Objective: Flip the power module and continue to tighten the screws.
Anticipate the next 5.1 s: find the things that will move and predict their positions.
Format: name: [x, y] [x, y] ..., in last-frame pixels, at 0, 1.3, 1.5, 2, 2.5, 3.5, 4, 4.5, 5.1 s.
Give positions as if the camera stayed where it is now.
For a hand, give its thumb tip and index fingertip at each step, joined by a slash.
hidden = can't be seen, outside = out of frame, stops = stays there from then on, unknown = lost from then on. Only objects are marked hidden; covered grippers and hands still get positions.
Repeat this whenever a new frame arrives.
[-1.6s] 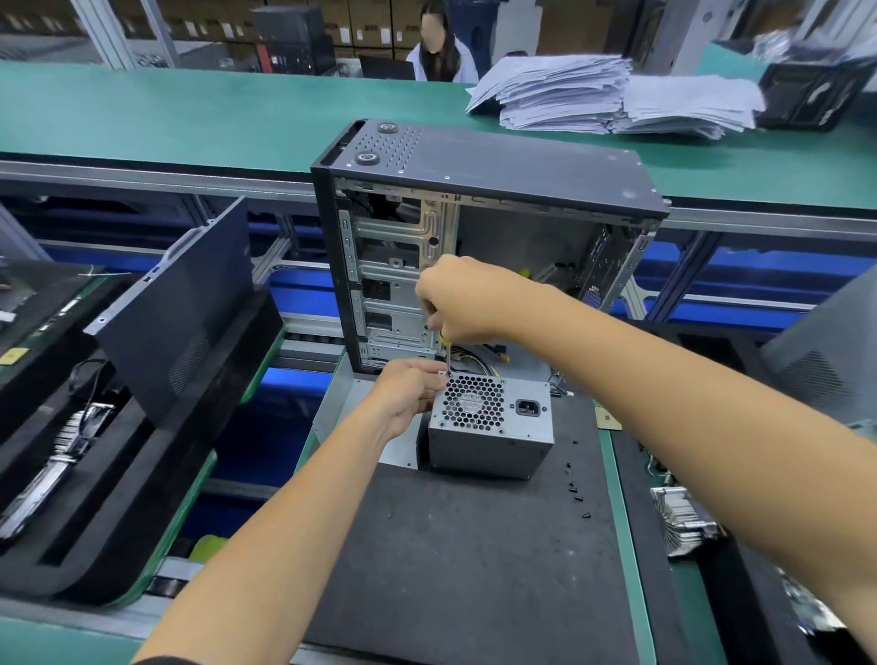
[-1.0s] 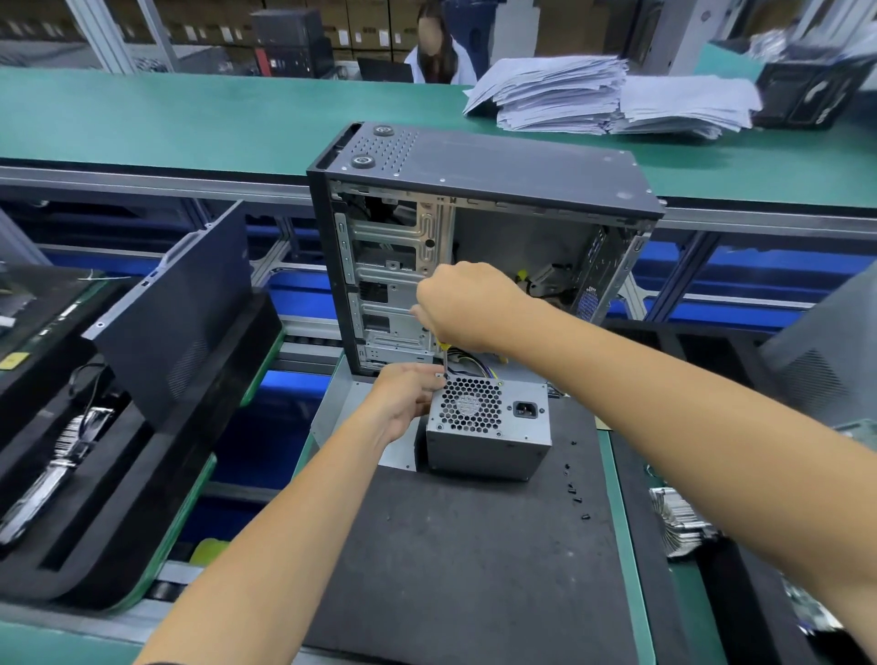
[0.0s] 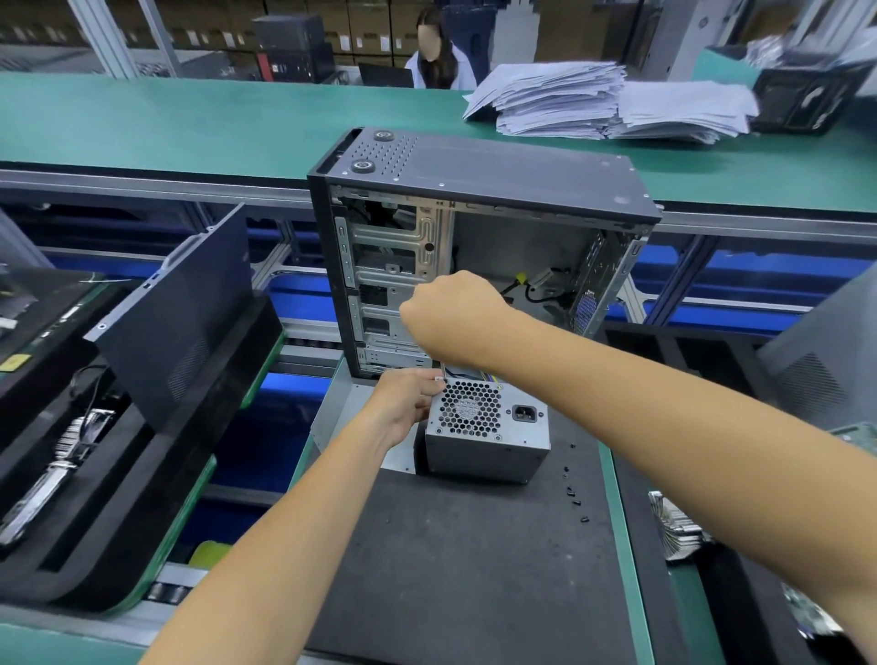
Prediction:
yellow and black screwdriver: [441, 366] [446, 360] [448, 360] hidden hidden [447, 354] [452, 336] [461, 330] [478, 338]
left hand: [440, 390]/[443, 378] [439, 388]/[445, 378] [439, 388]/[445, 378] [440, 390]/[446, 381] [440, 392]/[450, 386] [442, 380]/[451, 377] [443, 387]/[452, 377] [445, 385]/[451, 377] [441, 370]/[440, 373]
right hand: [424, 307]/[439, 319] [438, 314]/[446, 319] [427, 323]/[437, 315] [411, 336]/[410, 330] [431, 342]/[426, 339] [431, 324]/[445, 317] [439, 305]/[453, 308] [449, 305]/[463, 302] [455, 284]/[476, 298]

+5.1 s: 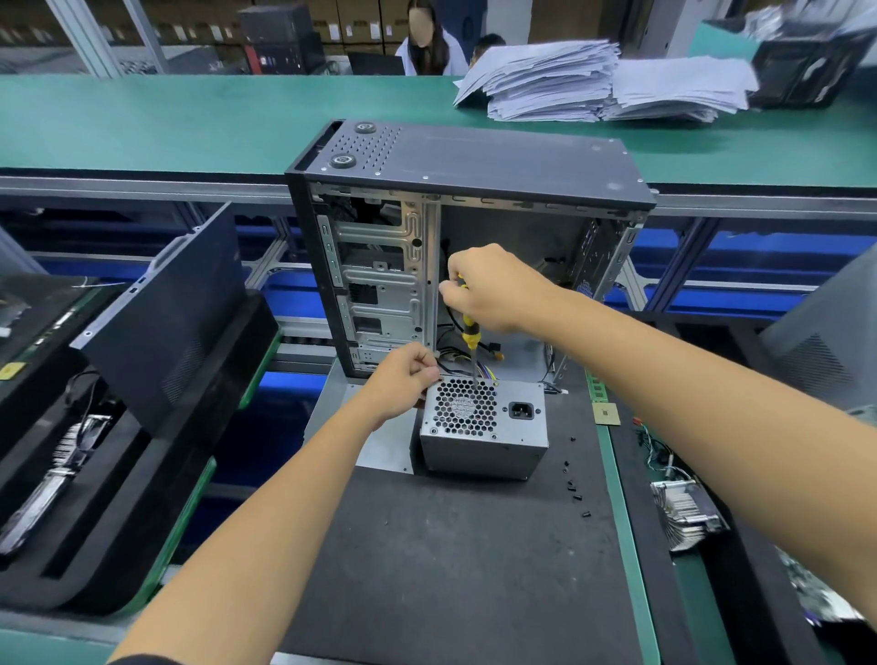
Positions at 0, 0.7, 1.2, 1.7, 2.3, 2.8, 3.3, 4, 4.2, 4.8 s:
yellow and black screwdriver: [470, 333] [449, 319] [434, 308] [431, 322] [429, 331] [439, 324] stops
left hand: [435, 366]/[434, 369] [433, 372]/[432, 371] [443, 378]/[445, 377] [444, 379]/[446, 379] [444, 379]/[446, 375] [455, 380]/[450, 379] [455, 383]/[449, 380] [453, 380]/[450, 371] [453, 382]/[452, 368] [440, 390]/[440, 383]
right hand: [445, 278]/[466, 292] [465, 379]/[459, 375] [413, 259]/[404, 251] [408, 272]/[400, 274] [401, 288]/[393, 289] [414, 275]/[405, 278] [413, 279]/[406, 281] [412, 306]/[425, 302] stops

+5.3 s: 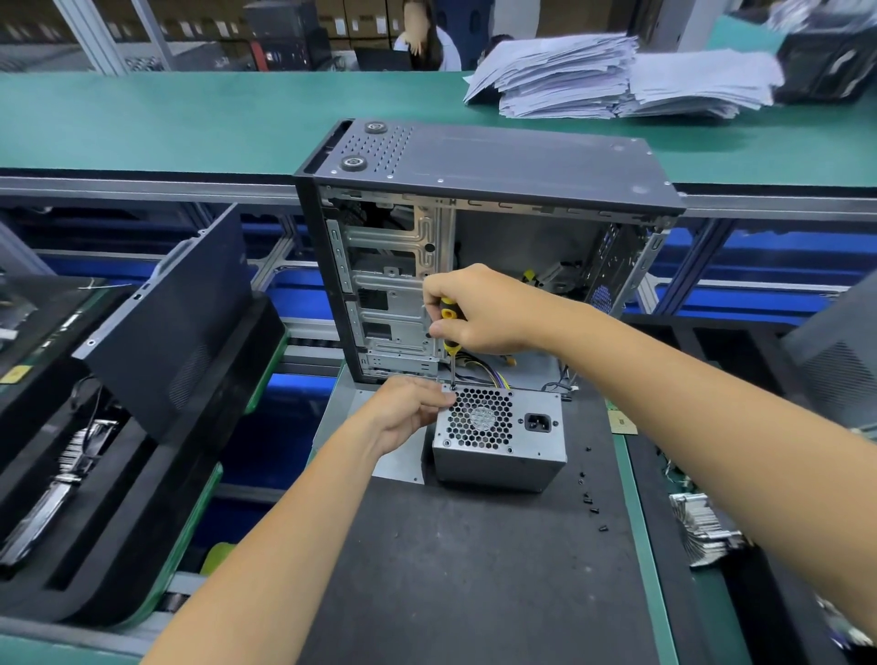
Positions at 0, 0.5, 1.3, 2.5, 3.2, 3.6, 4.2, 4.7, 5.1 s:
yellow and black screwdriver: [451, 344] [450, 350] [447, 354] [451, 353] [456, 368] [456, 360] stops
left hand: [455, 402]/[451, 394] [456, 399]/[451, 399] [457, 398]/[452, 399] [456, 391]/[455, 392] [452, 390]/[456, 392] stops
right hand: [429, 326]/[441, 319] [418, 330]/[442, 320] [429, 329]/[449, 329] [449, 330]/[448, 322] [441, 309]/[455, 318] [463, 323]/[460, 322] [464, 320]/[462, 324] [458, 322]/[456, 328] [464, 329]/[452, 324]

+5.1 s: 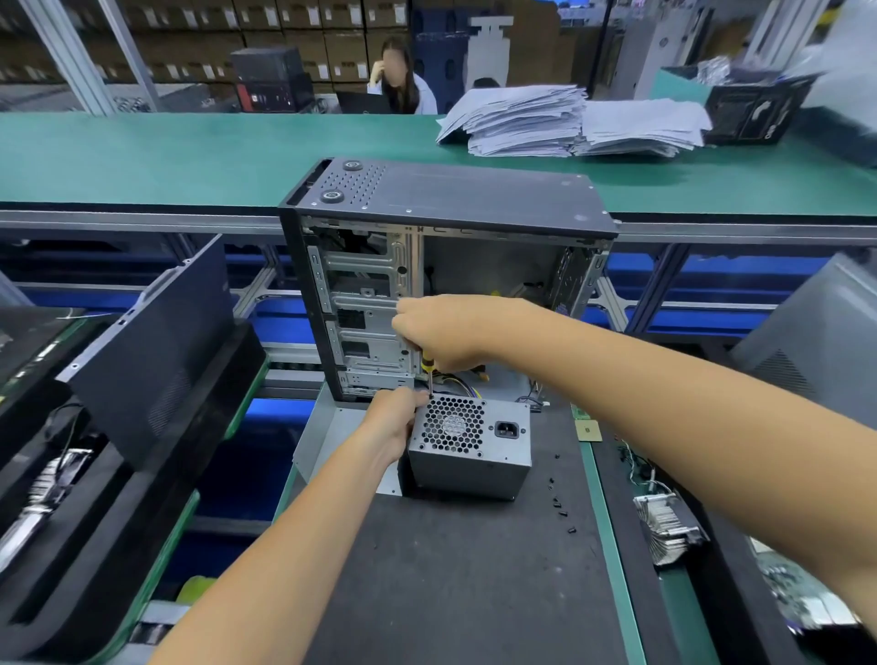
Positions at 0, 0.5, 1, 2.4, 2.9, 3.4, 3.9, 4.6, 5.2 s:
yellow and black screwdriver: [428, 365] [427, 371] [430, 361] [425, 365] [491, 339] [605, 400] [600, 450] [594, 327] [471, 328]
small black screw: hidden hidden hidden hidden hidden hidden hidden [574, 382] [467, 379]
left hand: [423, 398]/[429, 397] [424, 397]/[426, 398] [426, 397]/[429, 398] [421, 401]/[424, 403] [481, 381]/[485, 372] [590, 449]/[577, 440] [564, 502]/[566, 498] [574, 387]/[570, 397] [474, 381]/[466, 387]
right hand: [432, 341]/[421, 337] [420, 343]/[416, 331] [422, 335]/[423, 324] [421, 343]/[438, 330] [483, 296]/[496, 305] [606, 373]/[606, 365] [601, 426]/[595, 420] [581, 282]/[591, 285] [455, 289]/[466, 289]

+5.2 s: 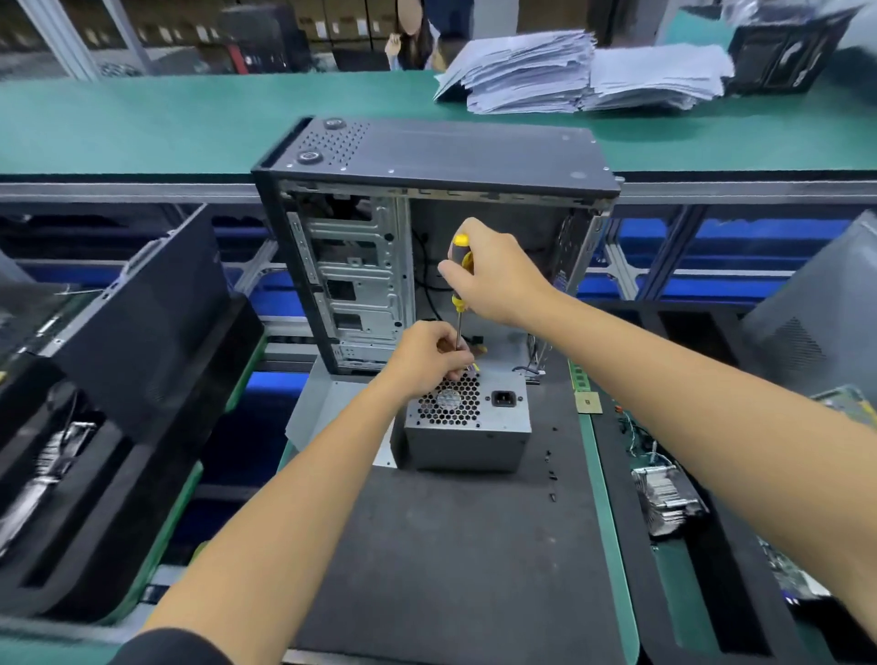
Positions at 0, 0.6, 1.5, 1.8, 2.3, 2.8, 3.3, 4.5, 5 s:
yellow and black screwdriver: [459, 298] [470, 297] [481, 319] [479, 326] [476, 331] [470, 342] stops
small black screw: [459, 351] [464, 348] [479, 375] [477, 378] stops
left hand: [466, 354]/[457, 360] [471, 352]/[463, 353] [487, 376]/[487, 360] [485, 377]/[484, 363] [474, 376]/[472, 379] [468, 378]/[462, 378] [464, 378]/[448, 376] [470, 379]/[450, 381] [471, 380]/[462, 379]
right hand: [441, 256]/[454, 257] [455, 261]/[469, 260] [466, 291]/[478, 288] [460, 298]/[473, 295] [464, 319]/[467, 311] [454, 311]/[472, 304] [463, 300]/[474, 300] [452, 292]/[475, 302] [456, 300]/[479, 307]

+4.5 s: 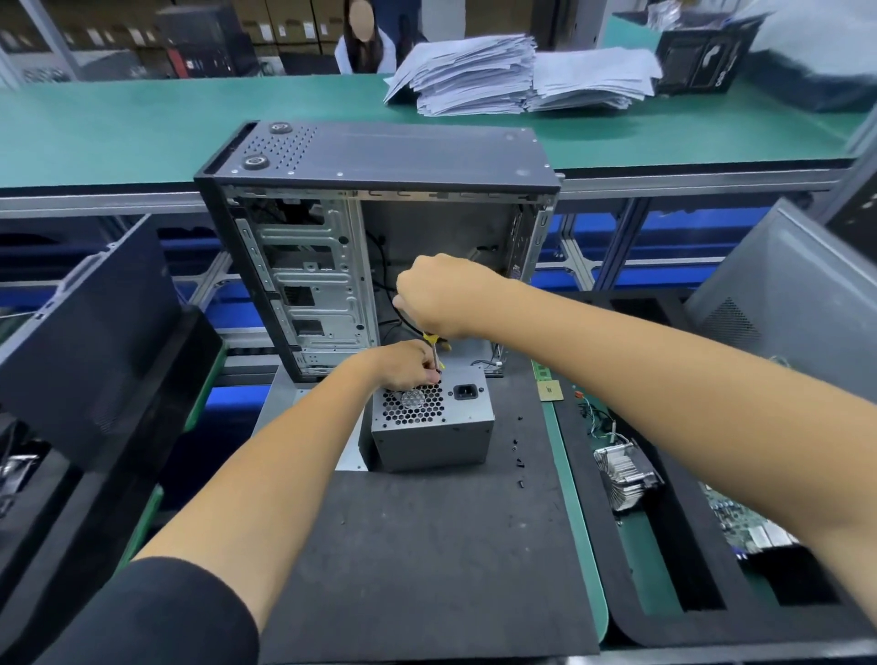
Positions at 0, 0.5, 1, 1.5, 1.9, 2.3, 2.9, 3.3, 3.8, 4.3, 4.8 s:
yellow and black screwdriver: [432, 339] [433, 339] [434, 337] [430, 339] [436, 334] [433, 343] [432, 335] [436, 334] [438, 338] [428, 338] [512, 344]
left hand: [434, 376]/[414, 379] [435, 377]/[427, 377] [434, 375]/[418, 376] [434, 375]/[417, 378] [435, 375]/[426, 377] [433, 376]/[417, 374] [435, 376]/[424, 379] [436, 377]/[425, 380] [437, 376]/[427, 377] [436, 377]/[422, 381] [485, 364]/[489, 362]
right hand: [408, 291]/[431, 299] [413, 298]/[435, 303] [435, 303]/[433, 304] [432, 308]/[427, 310] [427, 287]/[440, 292] [429, 310]/[428, 309] [437, 294]/[437, 299] [412, 295]/[441, 291] [431, 298]/[441, 294] [413, 314]/[435, 307] [502, 307]/[523, 311]

